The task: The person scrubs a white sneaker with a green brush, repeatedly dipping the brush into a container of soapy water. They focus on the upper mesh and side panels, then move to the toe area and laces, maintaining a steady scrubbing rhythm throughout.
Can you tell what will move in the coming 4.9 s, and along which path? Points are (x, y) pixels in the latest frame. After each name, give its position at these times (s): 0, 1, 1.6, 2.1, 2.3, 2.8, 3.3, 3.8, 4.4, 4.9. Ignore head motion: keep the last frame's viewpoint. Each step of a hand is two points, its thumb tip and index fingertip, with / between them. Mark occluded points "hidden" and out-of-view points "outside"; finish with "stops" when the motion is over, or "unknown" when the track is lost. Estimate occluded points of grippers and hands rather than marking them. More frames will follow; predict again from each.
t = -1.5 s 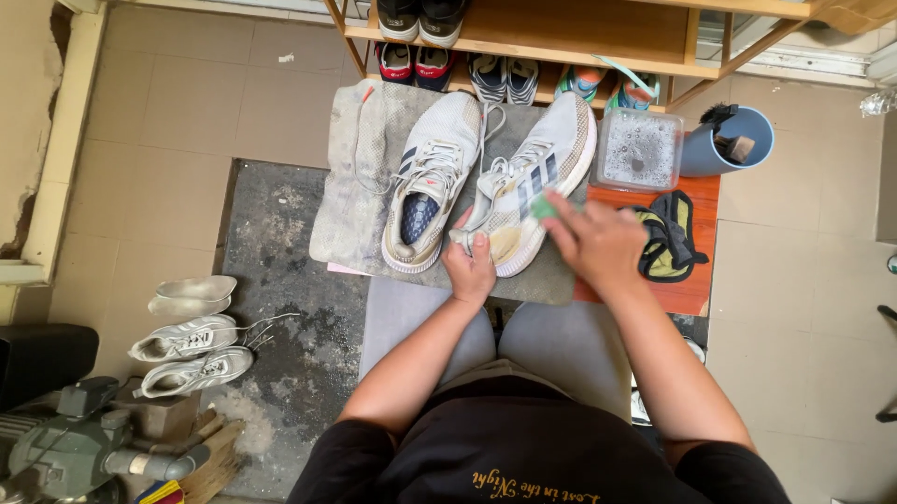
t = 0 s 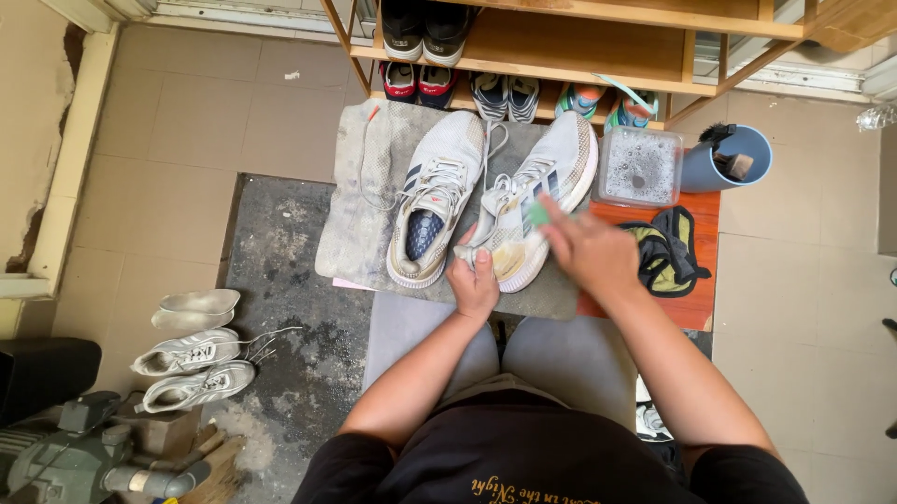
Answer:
green scrub brush: (540, 216) (544, 189) (504, 236) (569, 185) (516, 250) (551, 217) (545, 239) (539, 279) (531, 275) (555, 230)
left hand: (480, 250)/(476, 228) (476, 251)/(473, 228) (472, 247)/(471, 229) (470, 249)/(470, 228) (472, 245)/(474, 232) (469, 245)/(470, 232) (469, 245)/(471, 230) (468, 244)/(472, 232) (461, 240)/(471, 232) (458, 237)/(474, 236)
right hand: (542, 232)/(540, 204) (549, 207)/(548, 176) (506, 248)/(498, 215) (569, 200)/(572, 164) (521, 264)/(506, 231) (551, 233)/(548, 200) (546, 253)/(542, 226) (542, 287)/(526, 265) (533, 286)/(520, 265) (561, 241)/(550, 214)

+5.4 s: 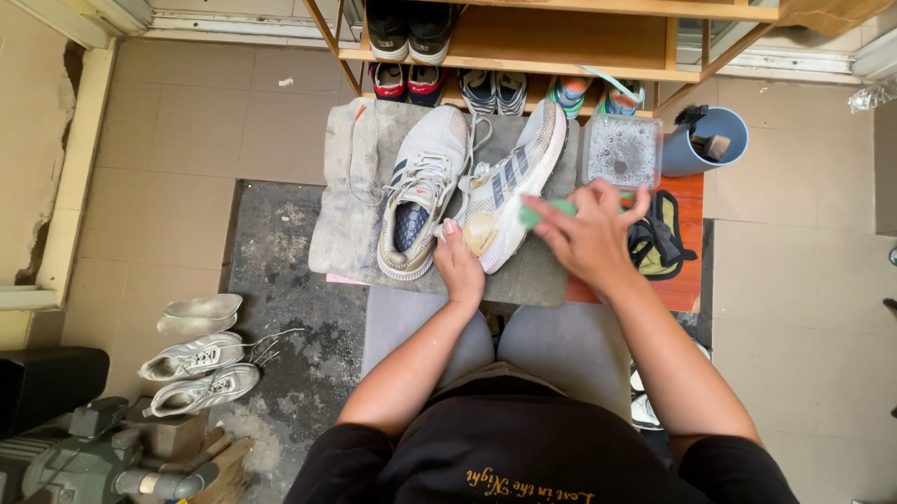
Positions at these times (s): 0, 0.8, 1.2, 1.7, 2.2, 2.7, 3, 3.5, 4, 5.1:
white sneaker with navy stripes: (512, 183) (525, 183) (524, 181) (523, 182) (529, 185) (529, 187) (531, 190) (529, 191) (532, 192) (540, 192)
green scrub brush: (544, 211) (528, 237) (544, 207) (515, 239) (534, 221) (557, 200) (552, 204) (548, 221) (547, 227) (557, 248)
left hand: (448, 226)/(465, 225) (459, 215)/(464, 204) (460, 221)/(464, 206) (469, 222)/(467, 196) (484, 221)/(480, 198) (487, 224)/(482, 201) (495, 231)/(497, 227) (515, 212)/(510, 217) (533, 197)/(508, 220) (553, 208)/(529, 226)
right hand: (539, 223)/(529, 199) (506, 257)/(493, 248) (528, 224)/(518, 211) (498, 254)/(512, 226) (511, 228)/(534, 208) (528, 208)/(563, 187) (525, 217)/(556, 190) (519, 239)/(554, 207) (515, 235)/(553, 212) (529, 248)/(579, 241)

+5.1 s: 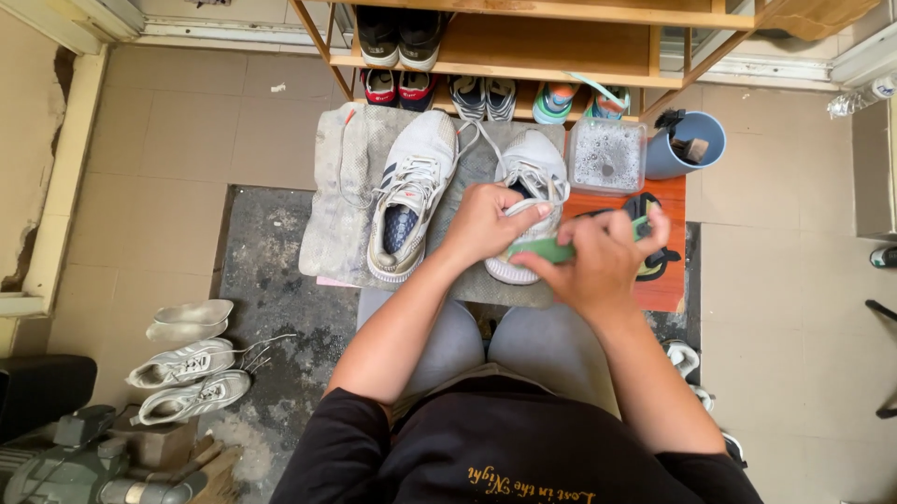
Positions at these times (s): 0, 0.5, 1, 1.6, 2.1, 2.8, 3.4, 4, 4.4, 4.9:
white sneaker with navy stripes: (527, 196) (519, 188) (522, 211) (501, 230) (507, 233) (503, 233) (499, 232) (497, 234) (499, 237) (499, 210)
green scrub brush: (544, 251) (583, 225) (551, 234) (541, 231) (568, 200) (564, 214) (570, 199) (563, 199) (527, 245) (612, 193)
left hand: (540, 212)/(517, 230) (508, 160)/(492, 198) (538, 169)/(507, 209) (559, 167)/(507, 199) (552, 170)/(515, 212) (545, 176)/(505, 213) (540, 177)/(500, 215) (538, 182)/(498, 218) (545, 189)/(510, 224) (499, 176)/(473, 209)
right hand: (517, 250)/(565, 243) (598, 231)/(611, 201) (559, 232)/(562, 221) (506, 259)/(542, 198) (525, 219)/(584, 158) (523, 231)/(577, 182) (527, 223)/(585, 159) (511, 227)/(569, 171) (487, 256)/(529, 217) (652, 156)/(664, 157)

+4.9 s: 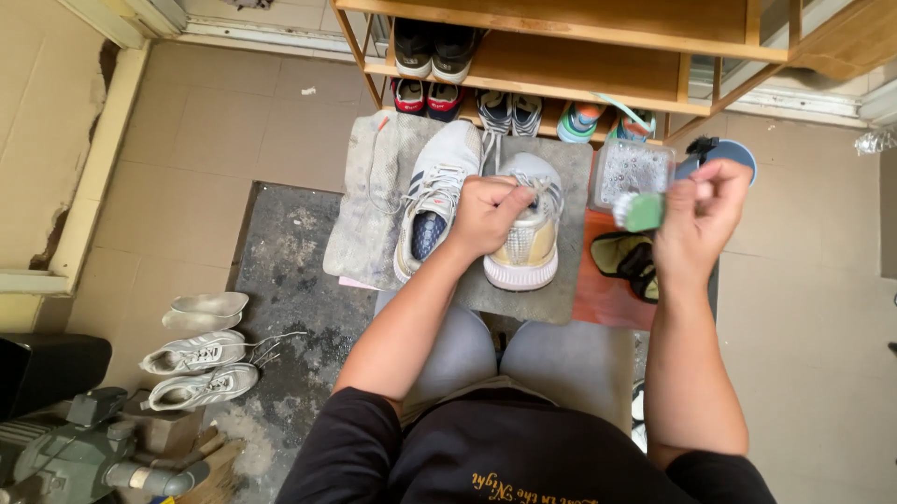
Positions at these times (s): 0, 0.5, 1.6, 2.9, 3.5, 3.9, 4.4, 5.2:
white sneaker with navy stripes: (528, 221) (525, 184) (524, 194) (524, 204) (535, 211) stops
green scrub brush: (643, 211) (611, 252) (619, 244) (551, 245) (568, 207) (552, 214) (568, 205) (670, 194)
left hand: (531, 188)/(501, 219) (531, 277)/(511, 247) (558, 282)/(534, 256) (518, 261)/(474, 227) (519, 261)/(483, 226) (512, 257)/(482, 225) (513, 257)/(480, 224) (516, 265)/(480, 227)
right hand: (687, 177)/(699, 179) (638, 247)/(616, 237) (622, 257)/(617, 246) (549, 261)/(558, 234) (571, 226)/(574, 200) (555, 233)/(553, 207) (573, 227)/(573, 199) (670, 213)/(691, 183)

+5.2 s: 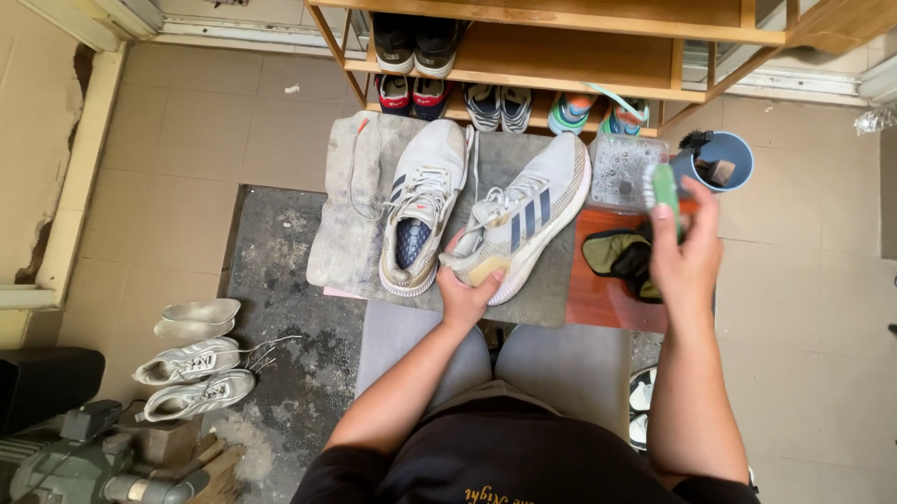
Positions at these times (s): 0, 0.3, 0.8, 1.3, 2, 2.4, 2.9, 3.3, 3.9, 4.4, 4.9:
green scrub brush: (663, 193) (664, 208) (642, 168) (642, 170) (520, 215) (534, 179) (507, 198) (519, 180) (507, 193) (540, 182) (550, 169)
left hand: (507, 270)/(469, 231) (510, 289)/(465, 240) (518, 314)/(477, 265) (523, 289)/(516, 260) (513, 291)/(509, 251) stops
right hand: (663, 213)/(685, 181) (667, 229)/(680, 208) (642, 192)/(661, 186) (660, 187)/(656, 188) (539, 234)/(533, 216) (542, 203)/(543, 182) (524, 212)/(522, 195) (528, 202)/(523, 185) (519, 214)/(512, 201) (547, 208)/(542, 187) (553, 193)/(554, 166)

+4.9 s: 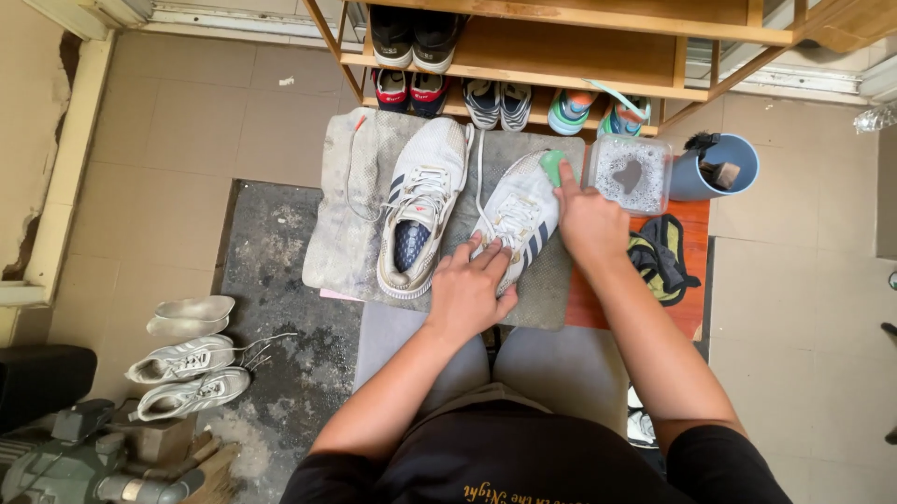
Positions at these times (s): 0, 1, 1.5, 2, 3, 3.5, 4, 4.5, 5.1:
green scrub brush: (552, 168) (498, 194) (518, 179) (553, 171) (530, 245) (530, 249) (549, 242) (636, 176) (622, 183)
left hand: (512, 287)/(510, 251) (512, 287)/(509, 251) (514, 286)/(511, 252) (513, 285)/(510, 250) (514, 273)/(504, 253) (508, 275)/(493, 265) (510, 289)/(509, 263) (516, 266)/(502, 260) (520, 257)/(498, 253)
right hand: (555, 193)/(556, 165) (509, 217)/(502, 195) (526, 202)/(519, 184) (557, 195)/(556, 169) (539, 266)/(533, 258) (538, 274)/(530, 262) (552, 265)/(555, 230) (640, 201)/(658, 191) (640, 192)/(636, 191)

